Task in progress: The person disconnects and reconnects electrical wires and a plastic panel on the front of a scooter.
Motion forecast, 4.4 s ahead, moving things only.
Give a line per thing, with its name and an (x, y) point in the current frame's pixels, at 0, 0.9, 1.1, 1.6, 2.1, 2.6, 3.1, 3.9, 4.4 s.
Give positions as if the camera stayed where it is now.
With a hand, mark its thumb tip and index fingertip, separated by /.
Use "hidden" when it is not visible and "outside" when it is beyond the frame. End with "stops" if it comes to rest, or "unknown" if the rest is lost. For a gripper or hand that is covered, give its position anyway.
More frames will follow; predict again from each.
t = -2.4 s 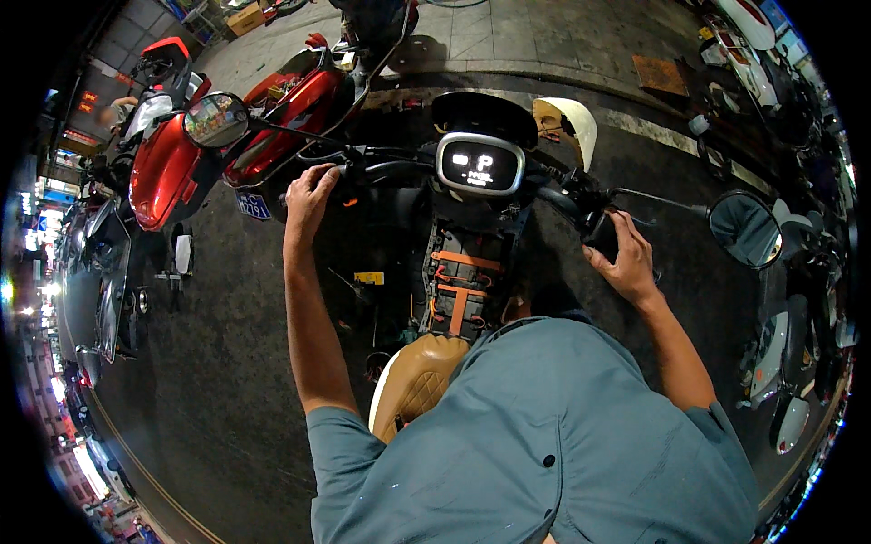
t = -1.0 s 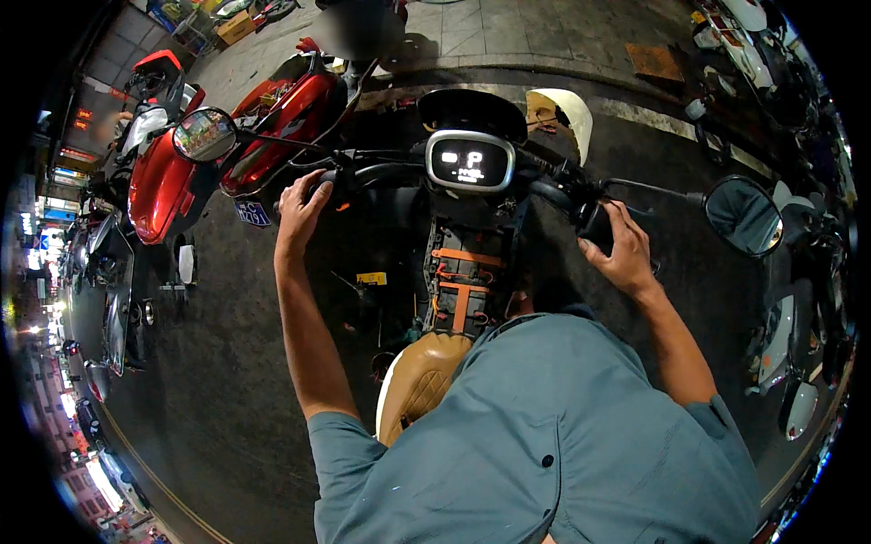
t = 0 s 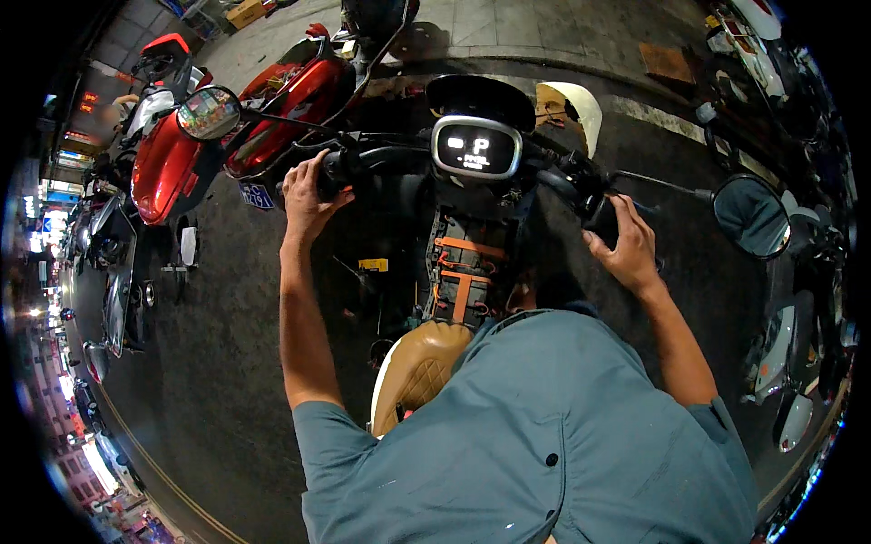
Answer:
left hand: (344, 193)/(327, 152) (349, 191)/(330, 150) (350, 191)/(330, 152) (342, 192)/(328, 152) (328, 176)/(321, 134) stops
right hand: (591, 234)/(611, 195) (621, 259)/(615, 228) (617, 256)/(618, 225) (621, 243)/(628, 222) (619, 245)/(629, 210) (620, 239)/(629, 212) (616, 256)/(610, 233) (620, 243)/(626, 213) (620, 241)/(627, 214)

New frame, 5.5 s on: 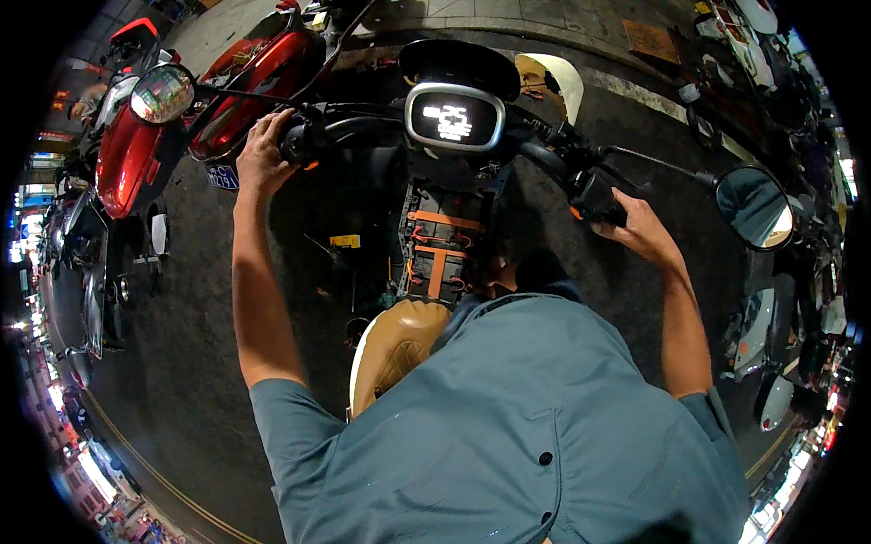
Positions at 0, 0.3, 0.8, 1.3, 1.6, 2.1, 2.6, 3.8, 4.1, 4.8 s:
left hand: (296, 156)/(292, 109) (296, 158)/(291, 111) (296, 160)/(291, 110) (311, 170)/(291, 121) (320, 171)/(293, 124) stops
right hand: (598, 228)/(601, 196) (602, 234)/(595, 205) (606, 220)/(613, 185) (604, 220)/(611, 187) (605, 218)/(613, 186) (603, 219)/(612, 187) (605, 226)/(613, 192) (600, 227)/(610, 189) (583, 219)/(603, 171) (578, 215)/(606, 172)

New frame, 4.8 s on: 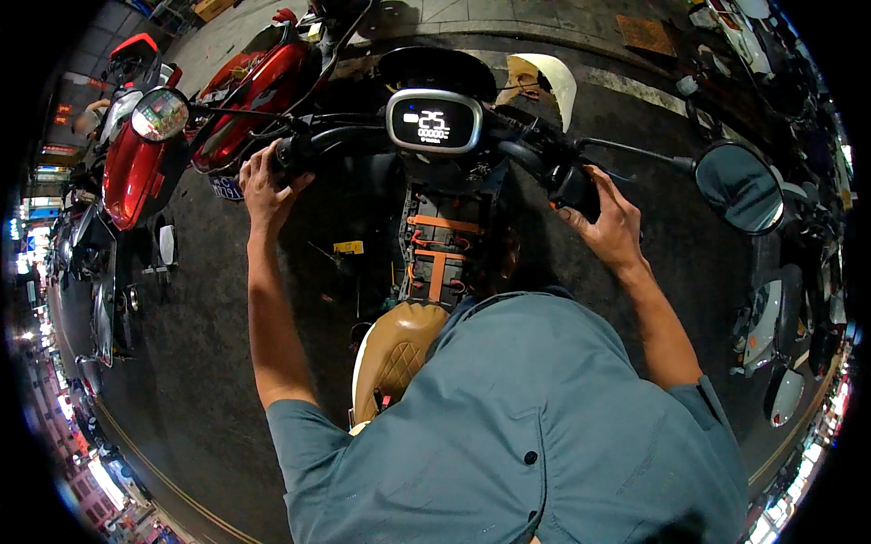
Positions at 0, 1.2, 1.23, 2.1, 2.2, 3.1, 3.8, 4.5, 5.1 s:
left hand: (309, 175)/(281, 141) (311, 176)/(283, 141) (310, 176)/(282, 141) (300, 152)/(292, 140) (293, 151)/(288, 142) (301, 154)/(292, 137) (286, 162)/(281, 145) (279, 149)/(271, 144) (276, 149)/(273, 145)

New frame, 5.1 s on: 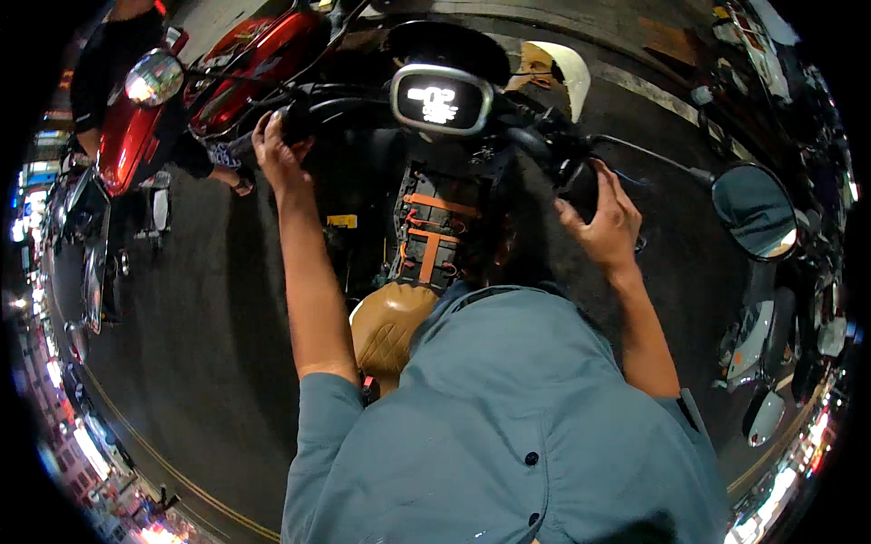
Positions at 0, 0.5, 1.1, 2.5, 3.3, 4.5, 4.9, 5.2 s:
left hand: (275, 116)/(272, 112) (271, 120)/(270, 114) (258, 128)/(260, 123) (256, 119)/(282, 116) (255, 129)/(253, 130) (551, 206)/(549, 209) (563, 164)/(560, 166) (542, 133)/(540, 136)
right hand: (561, 202)/(596, 160) (554, 209)/(586, 163) (542, 213)/(568, 171) (548, 223)/(557, 192) (550, 218)/(564, 167) (588, 134)/(583, 122) (532, 86)/(526, 79) (488, 95)/(482, 86)

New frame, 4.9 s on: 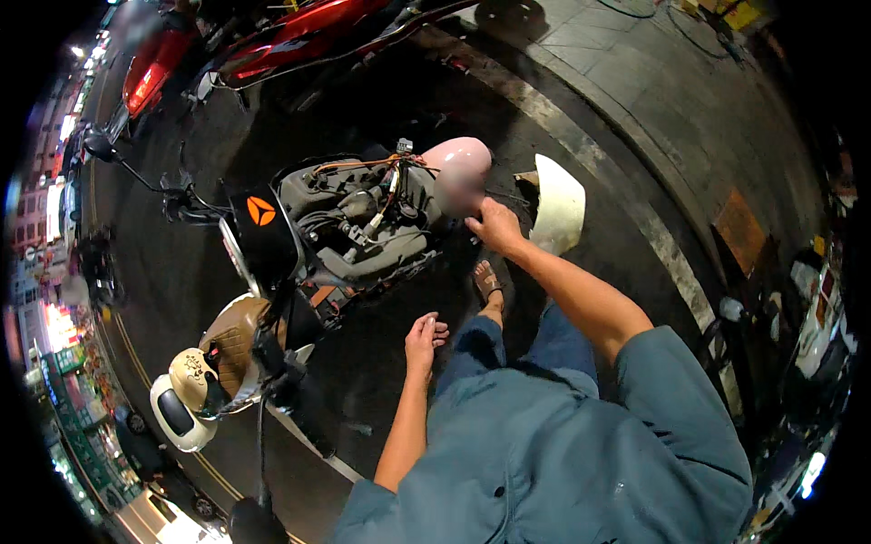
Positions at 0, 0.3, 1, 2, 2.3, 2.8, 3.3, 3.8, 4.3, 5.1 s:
white plastic front panel: (557, 207) (557, 207) (557, 207) (544, 207) (546, 202) (553, 212) (496, 210) (499, 208) (494, 207) (512, 205)
wire with white connector: hidden (445, 181) (446, 190) (433, 215) (431, 213) (456, 197) hidden hidden hidden hidden
left hand: (430, 318)/(436, 314) (434, 276)/(439, 274) (435, 187)/(442, 184) (498, 242)/(495, 238) (508, 243)/(501, 239) (525, 231)/(524, 232) (454, 221)/(450, 221) (464, 234)/(444, 228) (445, 326)/(444, 325) (371, 355)/(377, 353)
right hand: (469, 221)/(473, 208) (448, 190)/(451, 176) (443, 190)/(448, 186) (437, 210)/(442, 206) (430, 216)/(435, 209) (468, 194)/(463, 182) (546, 206)/(544, 212) (526, 207)/(526, 212) (540, 209)/(546, 209) (516, 268)/(519, 259)

